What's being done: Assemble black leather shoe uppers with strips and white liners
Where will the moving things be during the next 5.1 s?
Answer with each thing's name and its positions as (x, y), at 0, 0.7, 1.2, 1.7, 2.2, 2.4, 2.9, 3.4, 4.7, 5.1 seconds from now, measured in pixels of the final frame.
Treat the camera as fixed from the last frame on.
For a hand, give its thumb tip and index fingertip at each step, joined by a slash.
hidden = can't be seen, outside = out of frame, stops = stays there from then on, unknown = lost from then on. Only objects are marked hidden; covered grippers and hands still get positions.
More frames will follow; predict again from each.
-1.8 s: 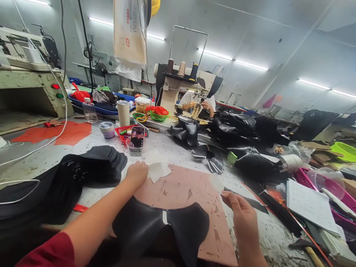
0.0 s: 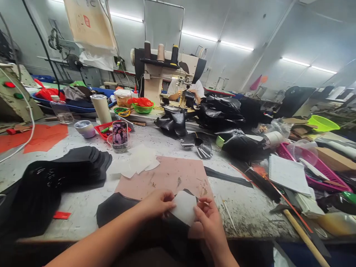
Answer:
black leather shoe upper: (150, 221) (150, 221) (150, 221) (151, 206) (154, 201) (147, 202) (128, 212) (128, 212) (150, 205) (154, 208)
white liner patch: (184, 207) (187, 199) (187, 199) (185, 201) (190, 184) (188, 184) (177, 188) (177, 188) (183, 187) (184, 187)
white liner patch: (142, 159) (142, 159) (142, 159) (142, 159) (135, 163) (128, 169) (140, 185) (133, 218) (136, 213) (136, 213)
left hand: (177, 205)/(172, 205) (176, 192)/(175, 189) (177, 193)/(178, 191) (161, 196)/(166, 200) (134, 208)/(136, 204) (130, 212)/(134, 211) (122, 207)/(123, 207) (115, 220)/(115, 224) (118, 214)/(124, 205) (119, 216)/(125, 210)
right hand: (194, 204)/(196, 201) (197, 202)/(193, 201) (198, 201)/(194, 200) (195, 214)/(195, 198) (143, 165)/(139, 162) (135, 162)/(127, 160) (145, 189)/(149, 183) (137, 222)/(134, 218) (134, 231)/(140, 208) (150, 226)/(149, 224)

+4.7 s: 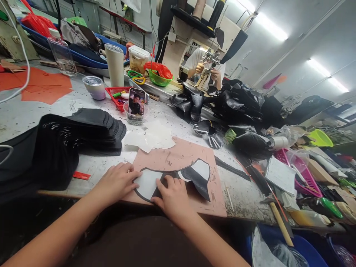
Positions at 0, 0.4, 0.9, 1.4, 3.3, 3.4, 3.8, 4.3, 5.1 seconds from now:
black leather shoe upper: (174, 180) (176, 183) (175, 179) (178, 159) (163, 166) (163, 166) (170, 169) (178, 154) (186, 141)
white liner patch: (201, 169) (203, 170) (200, 162) (205, 160) (200, 168) (200, 168) (197, 164) hidden hidden
white liner patch: (147, 183) (149, 183) (147, 170) (146, 155) (136, 162) (136, 162) (136, 155) (154, 181) hidden
black zipper strip: hidden hidden hidden (235, 161) hidden (307, 184) (258, 196) (216, 189) (185, 196)
bundle of black zipper strips: (232, 169) (232, 169) (232, 169) (231, 161) (215, 153) stops
left hand: (137, 182)/(141, 175) (140, 185)/(145, 180) (160, 184)/(167, 178) (197, 154)/(201, 154) (215, 145)/(213, 141) (218, 147)/(216, 142) (200, 166)/(195, 155) (186, 157)/(188, 161) (193, 143)/(191, 144)
right hand: (153, 199)/(157, 180) (168, 197)/(167, 195) (179, 200)/(180, 197) (232, 164)/(228, 161) unknown

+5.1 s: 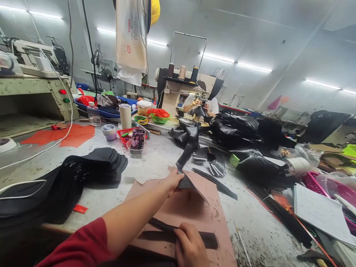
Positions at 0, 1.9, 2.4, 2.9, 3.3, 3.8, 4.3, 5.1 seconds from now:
black leather shoe upper: (185, 171) (179, 198) (180, 200) (178, 197) (179, 198) (177, 197) stops
left hand: (186, 172)/(186, 174) (144, 236)/(150, 238) (149, 238)/(151, 237) (156, 240)/(151, 239) (162, 247)/(164, 223) (166, 253)/(165, 224) (171, 251)/(167, 225) (170, 247)/(169, 228)
right hand: (184, 240)/(174, 232) (167, 220)/(166, 225) (166, 221)/(172, 217) (173, 215)/(178, 208) (180, 223)/(181, 218) (180, 229)/(180, 226) (182, 229)/(182, 219) (182, 233)/(181, 226)

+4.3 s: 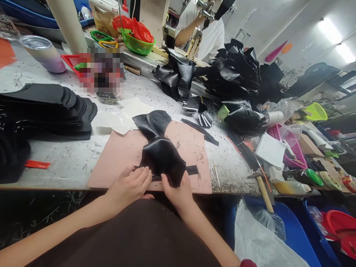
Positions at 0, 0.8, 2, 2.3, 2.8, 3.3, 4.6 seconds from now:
black zipper strip: (164, 175) (165, 179) (163, 179) (162, 179) (159, 187) (150, 184) (154, 181)
left hand: (155, 191)/(150, 173) (155, 189)/(153, 174) (154, 183)/(158, 178) (154, 186)/(161, 177) (155, 192)/(152, 174) (148, 171)/(146, 172) (158, 175)/(154, 175)
right hand: (166, 174)/(166, 166) (166, 177)/(165, 172) (167, 173)/(167, 174) (166, 175)/(164, 173) (173, 177)/(171, 172) (164, 181)/(163, 173) (165, 180)/(162, 172)

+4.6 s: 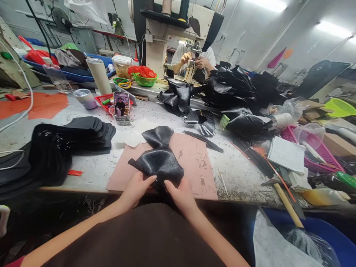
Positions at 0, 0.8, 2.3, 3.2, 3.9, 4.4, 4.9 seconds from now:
black leather shoe upper: (159, 156) (159, 156) (165, 152) (164, 152) (161, 153) (167, 149) (169, 149)
black zipper strip: (158, 182) (160, 184) (162, 177) (162, 178) (160, 175) (166, 170) (167, 170)
left hand: (161, 176)/(158, 177) (164, 178)/(158, 180) (173, 175)/(169, 166) (173, 180)/(169, 172) (174, 175)/(171, 178) (181, 174)/(180, 169) (186, 174)/(182, 167)
right hand: (166, 180)/(165, 175) (167, 179)/(165, 172) (170, 178)/(172, 176) (174, 178)/(173, 180) (177, 177)/(175, 179) (183, 173)/(183, 174) (182, 173)/(182, 174)

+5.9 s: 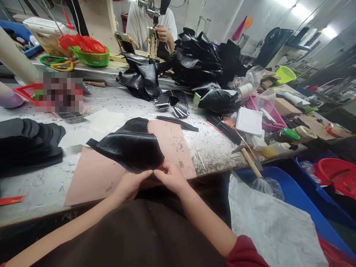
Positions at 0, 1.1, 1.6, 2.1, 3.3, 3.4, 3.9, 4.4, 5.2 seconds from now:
black leather shoe upper: (132, 143) (147, 145) (146, 147) (146, 147) (147, 147) (147, 147) (147, 146) (145, 148) (142, 177)
black zipper strip: (133, 168) (158, 173) (158, 173) (157, 173) (158, 173) (158, 173) (158, 172) (158, 172) (248, 156)
thin white marking pen: (201, 161) (207, 151) (181, 170) (179, 171) (179, 174) (179, 174) (207, 152) (204, 162) (204, 162)
left hand: (156, 169)/(155, 163) (163, 185)/(162, 186) (166, 187)/(163, 188) (165, 186)/(163, 187) (167, 185)/(164, 187) (167, 185)/(164, 187) (163, 182)/(165, 184) (132, 159)/(127, 162) (124, 207)/(117, 208)
right hand: (155, 170)/(155, 174) (199, 154)/(200, 154) (177, 170)/(174, 173) (176, 170)/(172, 174) (175, 172)/(172, 176) (175, 171)/(172, 176) (202, 155)/(201, 160) (155, 182)/(153, 180) (245, 147)/(255, 148)

